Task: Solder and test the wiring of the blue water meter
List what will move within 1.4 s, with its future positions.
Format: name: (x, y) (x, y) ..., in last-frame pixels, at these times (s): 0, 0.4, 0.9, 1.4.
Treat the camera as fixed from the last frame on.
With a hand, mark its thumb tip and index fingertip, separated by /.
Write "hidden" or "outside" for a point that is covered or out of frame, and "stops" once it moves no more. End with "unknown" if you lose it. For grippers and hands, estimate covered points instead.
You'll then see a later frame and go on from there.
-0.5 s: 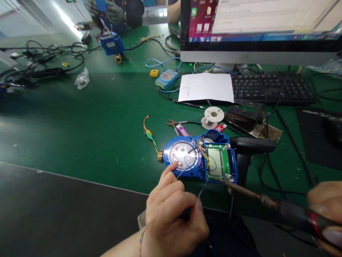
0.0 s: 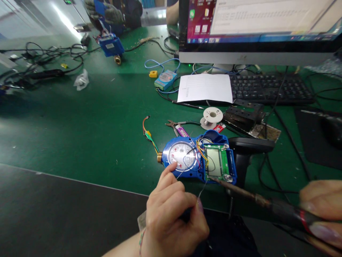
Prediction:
black and red soldering iron: hidden hidden outside (309, 123)
piece of solder wire: (201, 191) (167, 175) (151, 126) (162, 134)
left hand: (193, 194)/(202, 211) (166, 179)/(169, 186) (141, 119)/(140, 122) (169, 145)/(167, 127)

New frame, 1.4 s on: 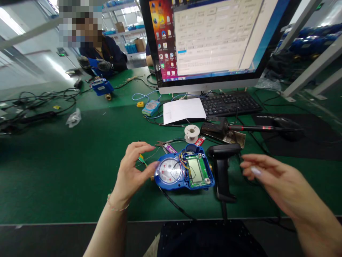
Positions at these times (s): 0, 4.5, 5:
left hand: (157, 163)/(153, 148) (134, 165)/(135, 164) (131, 141)/(133, 141)

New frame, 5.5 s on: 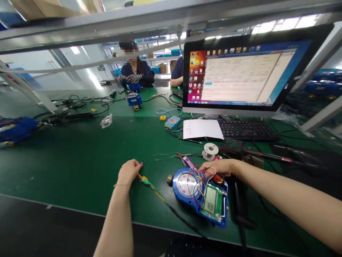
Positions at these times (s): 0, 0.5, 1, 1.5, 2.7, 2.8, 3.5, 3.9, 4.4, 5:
blue water meter with orange battery and long wires: (200, 193) (189, 187) (190, 184) (190, 187) (190, 192) (190, 194) (189, 191) stops
black test cable with colored leads: (151, 186) (180, 222) (188, 210) (190, 207) hidden hidden (192, 219) stops
left hand: (144, 164)/(141, 167) (172, 216)/(176, 211) (180, 217)/(190, 208) (186, 214)/(194, 207) (190, 216)/(196, 208) (189, 218)/(197, 210) (188, 217)/(196, 214) (187, 217)/(195, 215) stops
right hand: (205, 179)/(201, 181) (193, 172)/(184, 169) (194, 164)/(193, 170) (199, 163)/(194, 171) (198, 168)/(193, 175) (197, 171)/(191, 176) (195, 165)/(192, 172) stops

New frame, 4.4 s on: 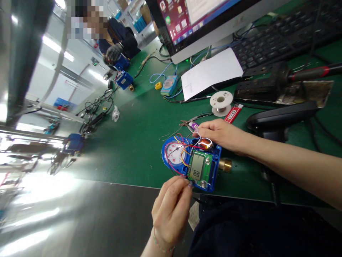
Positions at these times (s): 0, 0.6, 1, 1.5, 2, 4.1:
right hand: (194, 131)/(195, 140) (194, 131)/(196, 141) (194, 131)/(195, 140) (194, 132)/(197, 141) (195, 131)/(196, 139) outside

